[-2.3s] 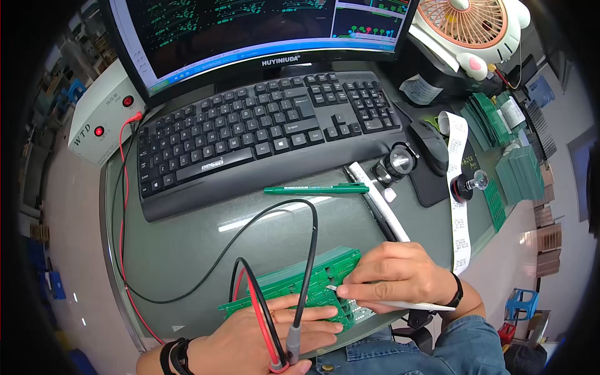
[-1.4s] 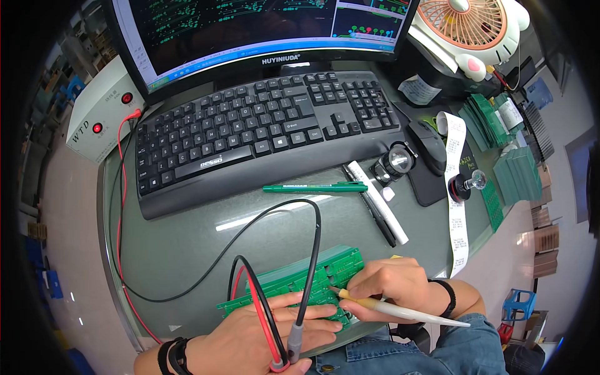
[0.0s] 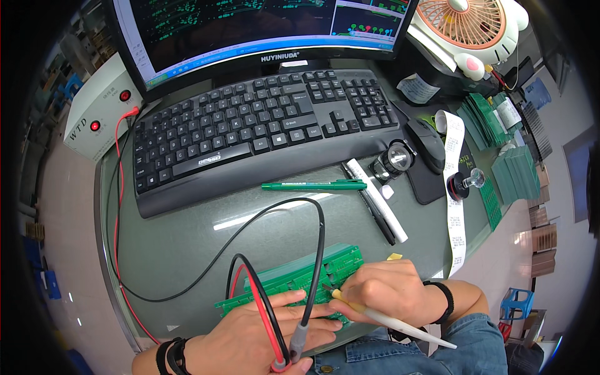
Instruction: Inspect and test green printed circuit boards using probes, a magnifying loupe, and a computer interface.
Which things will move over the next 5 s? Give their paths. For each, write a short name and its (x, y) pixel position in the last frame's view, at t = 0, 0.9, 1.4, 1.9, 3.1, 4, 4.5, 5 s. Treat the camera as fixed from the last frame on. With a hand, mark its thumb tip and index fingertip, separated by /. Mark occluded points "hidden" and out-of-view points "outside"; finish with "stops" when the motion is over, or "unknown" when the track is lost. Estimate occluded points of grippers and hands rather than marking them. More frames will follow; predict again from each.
red test probe: (277, 350) (276, 349) (278, 357) (196, 312) (228, 303) (238, 320) (242, 323) (245, 323)
grey test probe with black lead: (297, 343) (296, 342) (295, 331) (162, 264) (238, 272) (259, 280) (262, 282) (267, 283)
white craft knife with yellow collar: (392, 322) (393, 317) (424, 301) (359, 200) (431, 258) (411, 278) (396, 280) (397, 279)
green marker pen: (314, 186) (314, 186) (314, 186) (312, 189) (351, 254) (409, 255) (399, 267) (395, 266)
left hand: (301, 364)/(332, 339) (301, 362)/(333, 339) (307, 361)/(329, 339) (218, 286)/(259, 284) (273, 303)/(273, 315) (277, 322)/(281, 340) (287, 319)/(273, 341) (291, 319)/(282, 338)
right hand: (334, 302)/(359, 297) (336, 300)/(361, 297) (369, 293)/(363, 276) (357, 187)/(355, 176) (360, 273)/(343, 221) (362, 281)/(374, 264) (348, 286)/(363, 268) (348, 285)/(364, 266)

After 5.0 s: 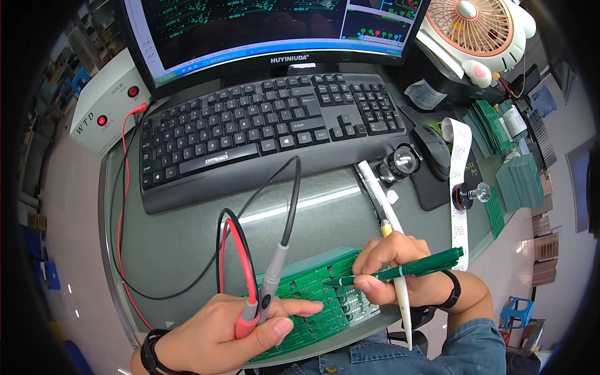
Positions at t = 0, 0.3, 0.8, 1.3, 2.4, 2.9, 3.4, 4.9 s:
red test probe: (247, 322) (247, 322) (246, 323) (233, 314) (187, 207) (145, 228) (136, 214) (169, 287)
grey test probe with black lead: (270, 283) (270, 283) (270, 284) (249, 266) (161, 165) (117, 202) (117, 194) (318, 298)
white craft knife with yellow collar: (399, 284) (400, 284) (399, 286) (437, 264) (368, 207) (264, 323) outside (337, 319)
green marker pen: (397, 271) (398, 270) (398, 272) (407, 241) (341, 184) (345, 213) stops
green circuit board panel: (309, 302) (309, 302) (309, 302) (309, 302) (309, 302) (306, 278) (283, 367) (289, 330)
left hand: (293, 320)/(282, 339) (290, 320)/(285, 337) (291, 321)/(294, 334) (276, 309)/(287, 330) (179, 172)/(206, 184) (125, 190)/(157, 199) (114, 184)/(144, 192) (203, 306)/(183, 283)
right hand: (351, 288)/(367, 270) (352, 288)/(369, 269) (350, 290)/(366, 271) (386, 264)/(386, 250) (345, 193)/(371, 176) (270, 330)/(225, 312) outside (273, 322)/(289, 306)

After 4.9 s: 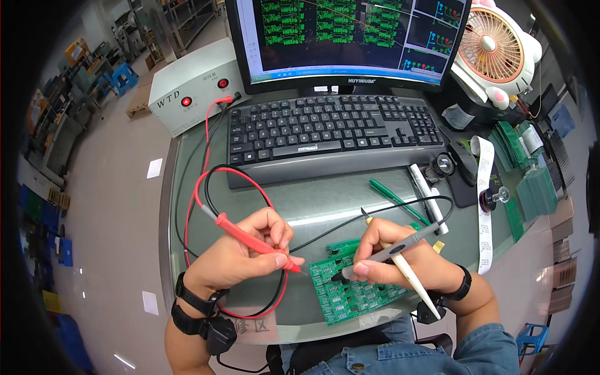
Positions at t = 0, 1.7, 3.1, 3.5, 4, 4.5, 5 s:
red test probe: (257, 244) (262, 254) stops
grey test probe with black lead: (392, 250) (386, 259) (391, 273) (393, 275) (394, 271) stops
white craft knife with yellow collar: (405, 267) (400, 268) (398, 278) stops
left hand: (290, 261)/(271, 242) (295, 270)/(278, 251) stops
right hand: (355, 272)/(365, 262) (352, 279)/(364, 263) (352, 288)/(363, 273) (354, 291)/(363, 277) unknown

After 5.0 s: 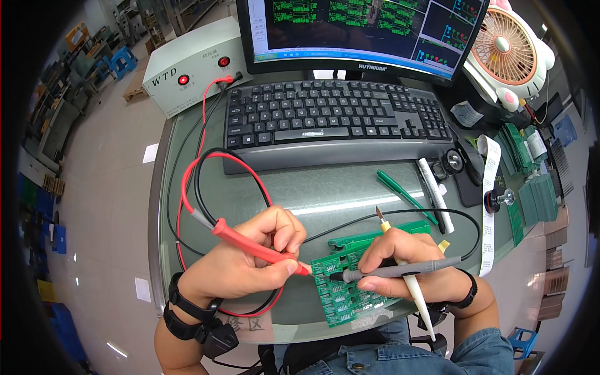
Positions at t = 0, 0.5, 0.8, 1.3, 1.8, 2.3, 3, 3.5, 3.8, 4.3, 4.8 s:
red test probe: (259, 250) (259, 253) (258, 249) (266, 254) (261, 246) (258, 245) (257, 249) (260, 243) (259, 242) (265, 237) (264, 243)
grey test probe with black lead: (401, 270) (401, 270) (402, 267) (392, 271) (397, 263) (399, 269) (400, 266) (443, 135) (422, 117) (428, 142) (403, 225)
white craft knife with yellow collar: (411, 279) (411, 280) (411, 276) (402, 283) (405, 275) (408, 278) (411, 275) (462, 184) (433, 155) (462, 193) (420, 263)
left hand: (296, 268)/(279, 248) (295, 268)/(276, 250) (298, 263)/(275, 245) (299, 270)/(281, 254) (295, 264)/(278, 244) (294, 262)/(270, 241) (297, 264)/(272, 242) (293, 263)/(271, 239) (289, 257)/(270, 237) (295, 255)/(278, 239) (298, 262)/(277, 241)
right hand: (357, 289)/(368, 270) (358, 288)/(370, 271) (358, 283)/(370, 267) (357, 289)/(367, 273) (356, 283)/(369, 265) (357, 286)/(372, 269) (361, 285)/(376, 269) (436, 155)/(446, 159) (423, 135)/(433, 134) (424, 157)/(427, 174) (369, 259)/(374, 247)

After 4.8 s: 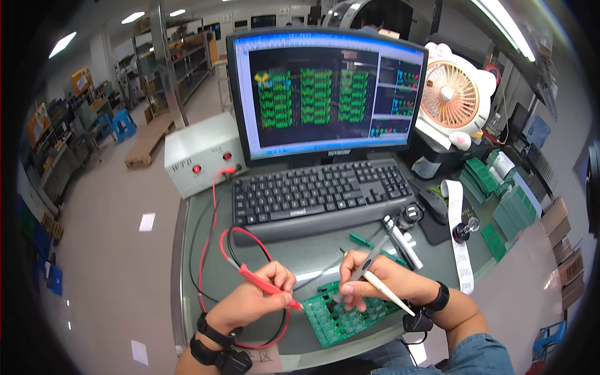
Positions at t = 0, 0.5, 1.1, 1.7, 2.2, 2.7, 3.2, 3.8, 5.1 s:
red test probe: (269, 288) (268, 287) (267, 286) (267, 285) (265, 283) (266, 283) (278, 292) (281, 238) (309, 311)
grey test probe with black lead: (366, 264) (362, 274) (357, 280) (356, 280) (355, 282) (355, 281) (277, 259) (271, 213) (341, 311)
white craft knife with yellow collar: (384, 289) (376, 291) (374, 296) (375, 295) (373, 296) (373, 296) (371, 297) (371, 324) (429, 243)
left hand: (295, 299)/(278, 287) (291, 302)/(277, 288) (293, 302)/(278, 289) (293, 301)/(278, 287) (293, 297)/(271, 284) (294, 298)/(274, 284) (300, 296)/(306, 288) (286, 222)/(302, 223) (360, 329)/(357, 331)
right hand: (343, 290)/(349, 284) (342, 294)/(349, 286) (340, 304)/(344, 293) (341, 305)/(344, 292) (340, 306)/(342, 290) (340, 302)/(342, 290) (334, 293)/(332, 275) (356, 345)/(332, 315) (407, 232)/(400, 236)

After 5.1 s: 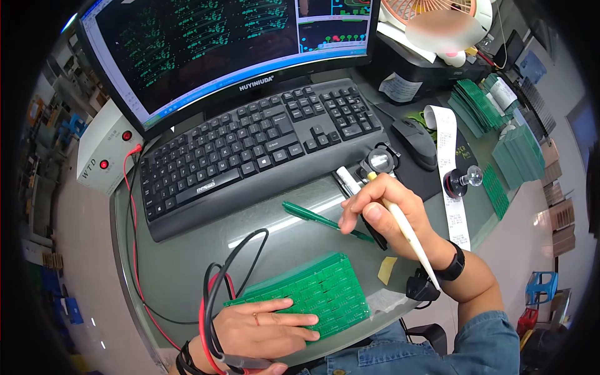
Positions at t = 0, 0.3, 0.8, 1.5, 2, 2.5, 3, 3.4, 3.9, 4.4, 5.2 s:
red test probe: (212, 354) (215, 359) (244, 356) (170, 299) (170, 265) (158, 248) (170, 240) (234, 302) (249, 310) stops
grey test probe with black lead: (246, 362) (239, 366) (251, 345) (142, 279) (145, 248) (143, 239) (179, 221) (244, 286) stops
white craft knife with yellow collar: (405, 227) (401, 229) (410, 216) (347, 248) (342, 307) (532, 206) (496, 214) (499, 219) (488, 223) (483, 236) (498, 208)
green circuit board panel: (305, 306) (305, 306) (305, 306) (305, 306) (297, 297) (515, 152) (495, 110) stops
left hand: (290, 365)/(299, 350) (292, 366)/(298, 349) (290, 359)/(303, 345) (158, 276)/(198, 274) (154, 240)/(191, 241) (148, 224)/(168, 238) (183, 245)/(169, 258) (227, 297)/(222, 296) (445, 281)/(448, 258) (443, 288)/(446, 255) (444, 288)/(449, 255)
right hand: (364, 210)/(356, 211) (361, 214)/(354, 210) (365, 182)/(357, 191) (312, 257)/(313, 222) (329, 326)/(308, 287) (521, 199)/(533, 177) (491, 200)/(498, 188) (492, 208)/(469, 209) (474, 219)/(467, 211) (464, 238)/(464, 231) (490, 194)/(488, 170)

